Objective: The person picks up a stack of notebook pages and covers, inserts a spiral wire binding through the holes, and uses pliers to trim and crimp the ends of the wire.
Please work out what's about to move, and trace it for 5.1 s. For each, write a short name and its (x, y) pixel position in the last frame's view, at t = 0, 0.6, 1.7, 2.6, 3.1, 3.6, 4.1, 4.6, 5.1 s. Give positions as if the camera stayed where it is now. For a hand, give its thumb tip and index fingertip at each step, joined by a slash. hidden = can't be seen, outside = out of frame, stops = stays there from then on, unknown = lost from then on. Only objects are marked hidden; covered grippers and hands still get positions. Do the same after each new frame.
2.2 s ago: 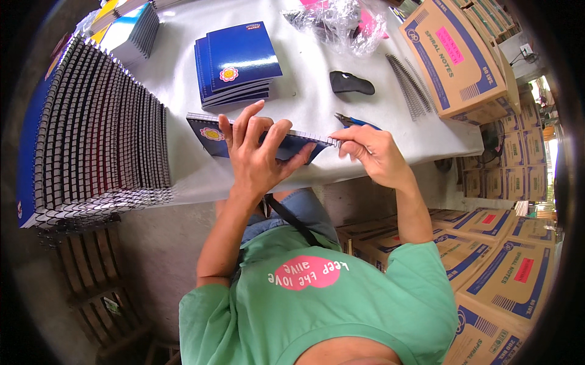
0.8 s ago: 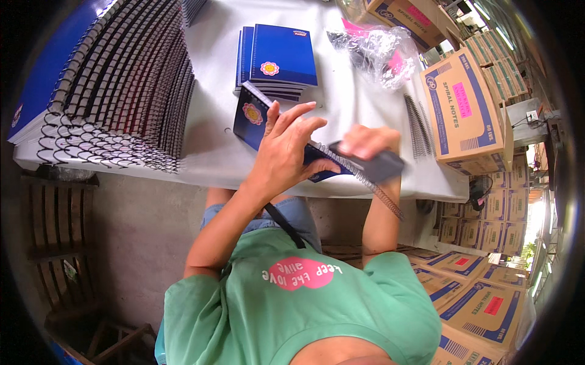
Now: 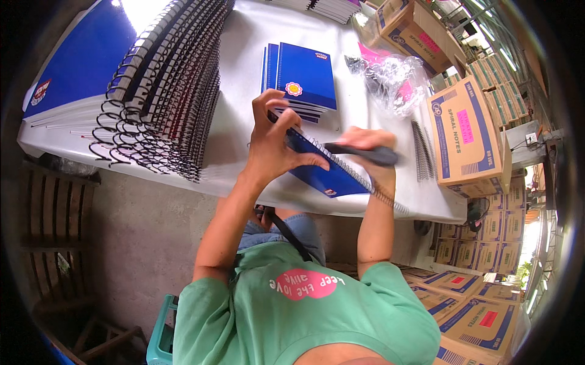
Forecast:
blue notebook with flower sticker: (315, 164) (323, 168) (340, 132) (369, 135) outside (134, 23) (139, 27) (107, 23) (113, 15)
black rubber coil tool: (363, 153) (344, 128) (375, 121) stops
blue-handled pliers: (397, 173) (397, 173) (357, 174) (386, 174) stops
black spiral wire coil: (352, 172) (337, 158) (354, 123) (390, 102) hidden (70, 37) (72, 39) (67, 31) hidden
left hand: (326, 166)/(295, 126) (321, 163)/(276, 108) (325, 148)/(332, 125) (301, 124)/(268, 77) unknown
right hand: (347, 157)/(348, 142) (327, 137)/(322, 115) (342, 190)/(350, 165) (378, 162)/(390, 146) outside outside outside outside (316, 78)/(328, 85)

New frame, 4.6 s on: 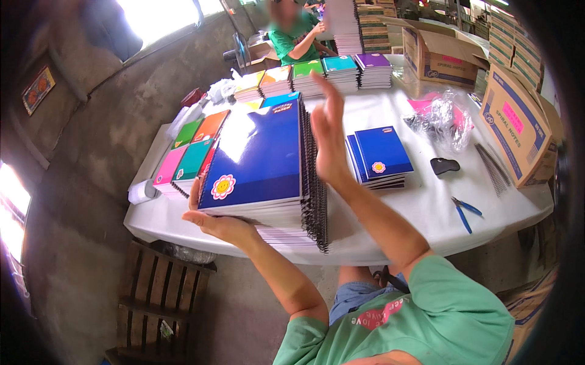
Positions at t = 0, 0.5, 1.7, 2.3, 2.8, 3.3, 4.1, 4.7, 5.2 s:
blue notebook with flower sticker: (383, 151) (381, 152) (413, 166) (404, 218) (404, 218) (399, 219) (403, 217) (402, 220) (398, 225)
black spiral wire coil: hidden hidden hidden (487, 156) (487, 155) (486, 184) (460, 215) (456, 222) (455, 232)
left hand: (179, 221)/(200, 180) (399, 218)/(379, 191) (393, 155)/(390, 148) (424, 218)/(425, 203) (425, 219)/(421, 202) (439, 222)/(427, 210) (444, 219)/(439, 199) (430, 223)/(410, 212) (433, 232)/(413, 224)
right hand: (319, 110)/(316, 75) (392, 150)/(403, 151) (435, 205)/(435, 184) (488, 153)/(486, 148) (489, 153)/(480, 139) (480, 179)/(477, 171) (454, 223)/(452, 214) (456, 217)/(447, 214) (458, 175)/(451, 163)

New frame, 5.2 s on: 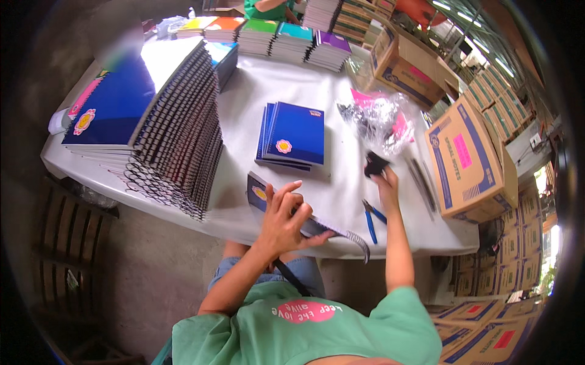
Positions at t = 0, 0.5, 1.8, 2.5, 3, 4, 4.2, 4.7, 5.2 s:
blue notebook with flower sticker: (288, 212) (292, 205) (304, 214) (309, 220) (311, 219) (304, 223) (317, 202) (329, 191) (327, 191)
black rubber coil tool: (376, 165) (352, 217) (338, 207) (339, 191) (322, 202) (377, 173) (387, 177) stops
blue-handled pliers: (372, 216) (372, 216) (372, 216) (372, 216) (372, 216) (372, 216) (369, 216) (327, 212) (318, 228)
black spiral wire coil: (356, 240) (359, 235) (349, 225) (343, 226) (329, 218) (308, 215) (322, 188) (332, 177) (333, 177)
left hand: (330, 231)/(306, 216) (337, 231)/(307, 218) (309, 220)/(283, 191) (313, 218)/(282, 194) (306, 213)/(274, 175) (274, 184)/(270, 185) (288, 194)/(285, 185) (303, 203)/(303, 184) (303, 196)/(299, 178)
right hand: (379, 180)/(375, 165) (352, 225)/(350, 219) (334, 215)/(333, 201) (328, 199)/(321, 192) (316, 195)/(303, 182) (375, 186)/(383, 170) (361, 222)/(379, 204) (315, 233)/(320, 208) (324, 236)/(314, 218)

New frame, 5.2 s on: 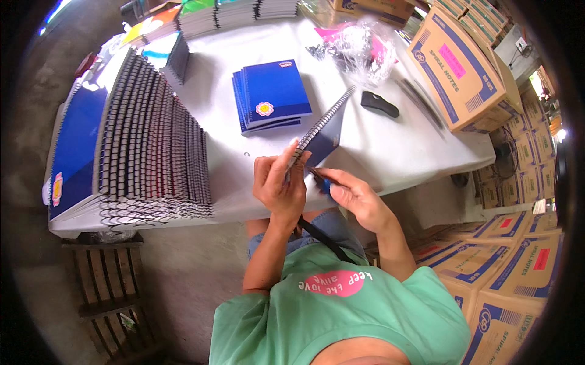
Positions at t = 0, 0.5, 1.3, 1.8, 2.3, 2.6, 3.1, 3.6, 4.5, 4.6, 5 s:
blue notebook with flower sticker: (322, 139) (326, 128) outside (72, 148) (73, 143) (77, 137) (73, 142) stops
blue notebook with flower sticker: (276, 90) (276, 90) (276, 90) (276, 90) (276, 90) (276, 90) (284, 90) (329, 112) (299, 160) (296, 161) (289, 161)
blue-handled pliers: (324, 183) (392, 137) stops
black spiral wire coil: (322, 123) (316, 101) (186, 101) (110, 117) (93, 124) (99, 123) (92, 128) hidden hidden hidden hidden
black spiral wire coil: hidden hidden hidden hidden hidden hidden hidden hidden (364, 185) (360, 179) (374, 136)
left hand: (298, 154)/(285, 138) (259, 153)/(212, 129) (52, 214)/(47, 198) (56, 219)/(49, 197) (56, 213)/(49, 192) (57, 211)/(49, 193) (262, 360)/(195, 362) (296, 116)/(293, 110) (315, 157)/(310, 137) (319, 157)/(315, 136) (337, 161)/(318, 139)
right hand: (334, 190)/(318, 173) (379, 135)/(377, 113) unknown

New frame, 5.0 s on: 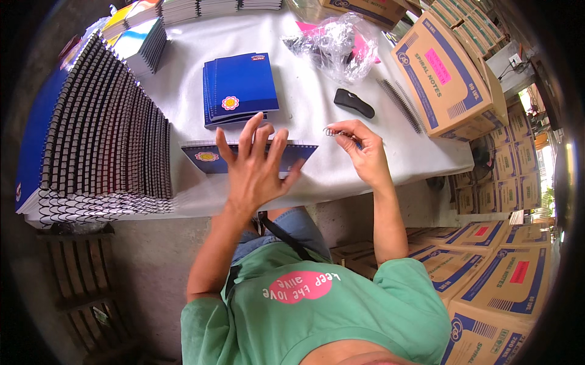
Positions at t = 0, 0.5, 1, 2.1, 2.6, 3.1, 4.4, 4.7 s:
blue notebook with flower sticker: (249, 158) (243, 152) (249, 148) (251, 151) (249, 150) (272, 160) (274, 162) (274, 164)
black rubber coil tool: (354, 103) (354, 103) (354, 103) (328, 142) (338, 148) (293, 131) (249, 120) (351, 106)
black spiral wire coil: (343, 136) (330, 152) (333, 152) (343, 176) (339, 174) (320, 157) (283, 152) (285, 147)
left hand: (301, 160)/(281, 136) (307, 152)/(292, 136) (297, 154)/(273, 136) (307, 170)/(278, 155) (309, 172)/(279, 123) (280, 158)/(243, 136) (272, 154)/(226, 114) (237, 127)/(235, 132)
right hand: (337, 137)/(330, 128) (328, 156)/(317, 145) (331, 147)/(320, 140) (332, 150)/(326, 148) (316, 152)/(306, 144) (299, 130)/(288, 123) (261, 127)/(247, 118) (355, 117)/(358, 92)

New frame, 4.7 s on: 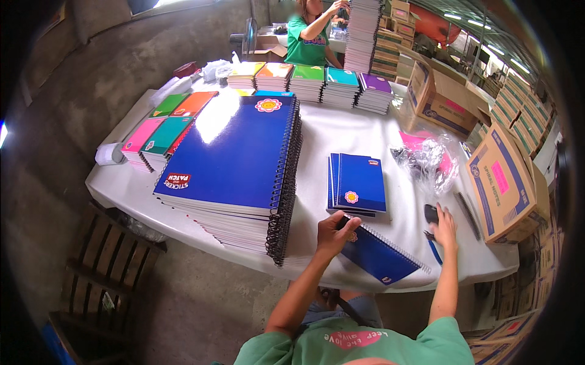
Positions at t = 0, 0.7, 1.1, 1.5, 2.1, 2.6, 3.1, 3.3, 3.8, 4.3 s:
blue notebook with flower sticker: (379, 254) (385, 224) (392, 224) (402, 219) (435, 231) (364, 141) (229, 146) (230, 144) (223, 146) (223, 146)
blue-handled pliers: (432, 245) (429, 245) (396, 257) (386, 274) (424, 251) (427, 256) (433, 265) stops
black spiral wire coil: (388, 243) (388, 220) (397, 219) (410, 211) (435, 200) (298, 7) (187, 130) (183, 137) hidden hidden
left hand: (359, 219)/(353, 222) (367, 232)/(364, 218) (373, 236)/(377, 221) (375, 238)/(384, 227) (373, 223)/(366, 197) (195, 145)/(177, 106) (154, 172)/(162, 156) (158, 191)/(164, 160) (132, 222)/(127, 183) (350, 206)/(334, 192)
right hand: (432, 225)/(438, 204) (426, 251)/(430, 237) (387, 272)/(394, 250) (400, 272)/(382, 263) (432, 242)/(434, 230) (484, 74)/(479, 42) (273, 77)/(266, 89) (287, 60)/(270, 83) (308, 77)/(300, 78) (373, 184)/(381, 187)

